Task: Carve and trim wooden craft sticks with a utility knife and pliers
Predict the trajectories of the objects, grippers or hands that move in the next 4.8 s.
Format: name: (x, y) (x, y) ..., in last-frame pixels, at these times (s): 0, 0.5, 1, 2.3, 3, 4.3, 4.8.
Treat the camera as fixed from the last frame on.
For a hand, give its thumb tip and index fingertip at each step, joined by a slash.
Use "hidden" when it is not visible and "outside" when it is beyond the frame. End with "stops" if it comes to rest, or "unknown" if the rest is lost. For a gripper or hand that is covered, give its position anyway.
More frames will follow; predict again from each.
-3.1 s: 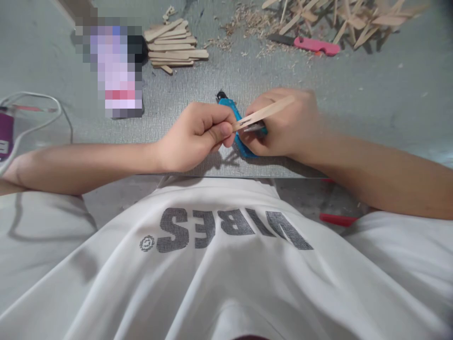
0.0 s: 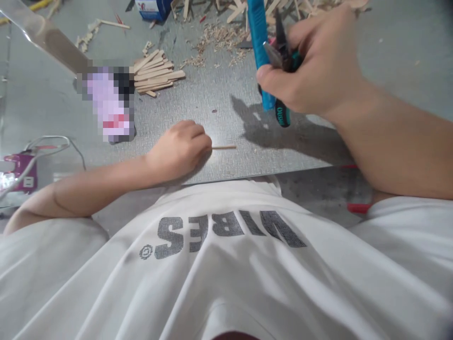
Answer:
wooden craft stick: (222, 148) (256, 166) (195, 55) (201, 96) (188, 97) (203, 105) (390, 256)
blue utility knife: (260, 45) (259, 54) (258, 60) (243, 92) stops
teal-handled pliers: (285, 66) (281, 81) (278, 92) (244, 116) (228, 122) (229, 127) (229, 127)
left hand: (202, 138)/(202, 147) (236, 160)/(232, 165) (183, 80)/(184, 85) (201, 117)/(191, 123) (184, 112)/(189, 128) (193, 118)/(188, 134) (324, 191)/(323, 203)

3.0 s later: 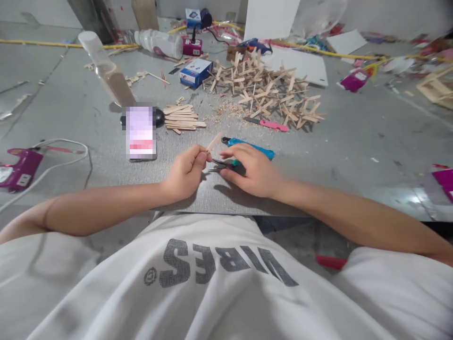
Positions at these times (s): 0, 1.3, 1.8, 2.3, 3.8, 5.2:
wooden craft stick: (213, 143) (226, 151) (361, 293) (262, 108) (215, 140) (214, 145)
blue utility knife: (249, 146) (249, 146) (249, 146) (249, 146) (255, 127) (253, 147)
left hand: (208, 152)/(206, 164) (217, 159)/(207, 169) (310, 235)/(314, 244) (231, 99)/(240, 104) (227, 155)/(208, 162) (227, 158)/(205, 163)

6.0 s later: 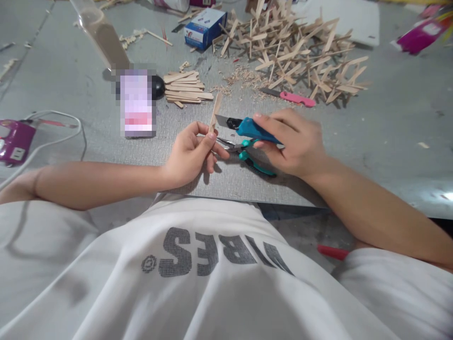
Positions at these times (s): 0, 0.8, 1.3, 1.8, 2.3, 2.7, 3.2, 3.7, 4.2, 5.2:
wooden craft stick: (214, 113) (220, 122) (222, 121) (222, 121) (222, 120) (222, 120) (223, 120) (222, 120) (220, 125) (221, 121)
blue utility knife: (255, 130) (260, 123) (249, 134) (249, 135) (247, 137) (248, 136) (249, 135) (249, 133) (258, 125) (252, 133)
left hand: (226, 125)/(207, 137) (222, 142)/(211, 142) (220, 141)/(208, 143) (219, 141)/(207, 143) (219, 141)/(205, 143) (220, 142)/(206, 144) (218, 143)/(209, 143) (213, 144)/(208, 144) stops
right hand: (252, 146)/(245, 119) (258, 137)/(249, 114) (253, 144)/(243, 125) (251, 145)/(242, 127) (250, 148)/(239, 130) (253, 145)/(239, 128) (255, 143)/(244, 125) (253, 145)/(239, 126) (259, 138)/(248, 118) (256, 143)/(243, 126)

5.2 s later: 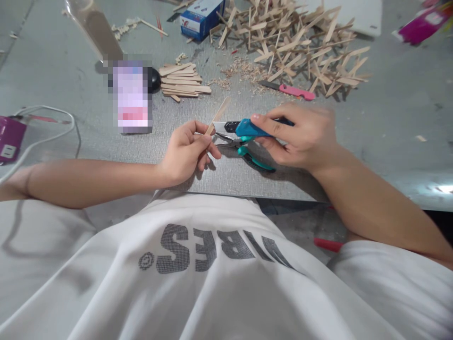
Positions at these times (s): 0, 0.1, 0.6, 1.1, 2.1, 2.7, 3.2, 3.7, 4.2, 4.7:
wooden craft stick: (219, 115) (219, 115) (217, 117) (217, 118) (213, 108) (212, 106) (227, 122) (230, 133) (229, 137) (232, 149)
blue utility knife: (251, 127) (251, 127) (256, 120) (263, 112) (260, 116) (256, 121) (259, 144) (254, 148) (254, 151) (253, 159)
left hand: (212, 137)/(208, 138) (211, 137)/(208, 137) (211, 137)/(209, 138) (212, 136)/(209, 137) (209, 135)/(206, 132) (210, 126)/(205, 133) (232, 136)/(211, 151) (234, 148)/(212, 155) (241, 153)/(212, 160) (249, 163)/(213, 167)
right hand: (255, 137)/(242, 121) (257, 134)/(243, 118) (260, 133)/(248, 113) (262, 126)/(254, 101) (259, 135)/(248, 122) (254, 138)/(243, 121) (241, 160)/(248, 144) (244, 167)/(251, 147) (240, 167)/(250, 149) (240, 176)/(251, 158)

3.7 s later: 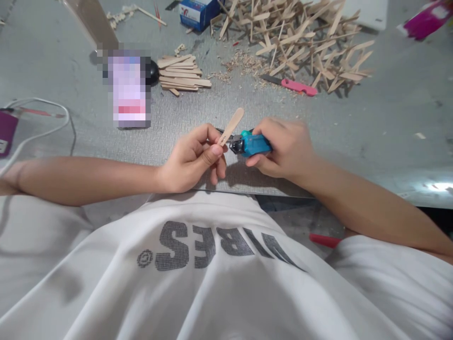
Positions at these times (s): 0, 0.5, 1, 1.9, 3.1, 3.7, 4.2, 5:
wooden craft stick: (231, 127) (230, 131) (233, 144) (232, 141) (233, 150) (223, 122) (209, 108) (231, 125)
blue utility knife: (254, 144) (254, 147) (253, 155) (253, 152) (251, 158) (251, 141) (249, 119) (258, 146)
left hand: (235, 143)/(211, 151) (243, 148)/(212, 156) (250, 158)/(212, 163) (248, 158)/(213, 163) (249, 164)/(215, 169) (232, 140)/(213, 153) (218, 119)/(206, 139) (234, 137)/(214, 155)
right hand: (244, 163)/(251, 143) (240, 164)/(250, 146) (240, 173)/(251, 154) (242, 168)/(248, 154) (241, 176)/(250, 158) (243, 156)/(236, 133) (248, 148)/(243, 106) (246, 163)/(244, 148)

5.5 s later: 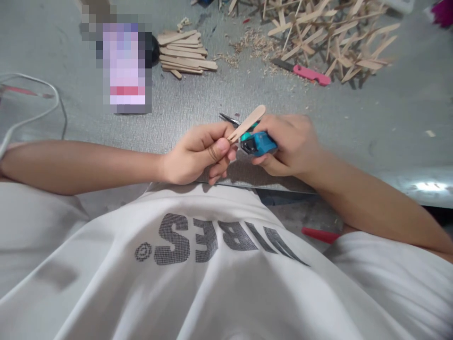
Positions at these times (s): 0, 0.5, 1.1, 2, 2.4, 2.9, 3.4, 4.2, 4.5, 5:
wooden craft stick: (246, 124) (245, 122) (244, 120) (239, 124) (239, 129) (240, 130) (242, 124) (242, 126) (242, 128) (240, 136)
left hand: (247, 135)/(222, 157) (250, 138)/(224, 158) (246, 137)/(224, 158) (253, 144)/(224, 166) (258, 148)/(223, 169) (252, 147)/(221, 166) (262, 135)/(227, 162) (256, 143)/(225, 166) (258, 149)/(225, 170) (264, 157)/(225, 175)
right hand: (248, 161)/(245, 143) (248, 157)/(242, 142) (249, 159)/(245, 143) (248, 160)/(251, 147) (247, 162)/(256, 152) (242, 161)/(257, 151) (245, 158)/(254, 146) (250, 160)/(252, 145) (250, 161)/(256, 146) (245, 165)/(253, 153)

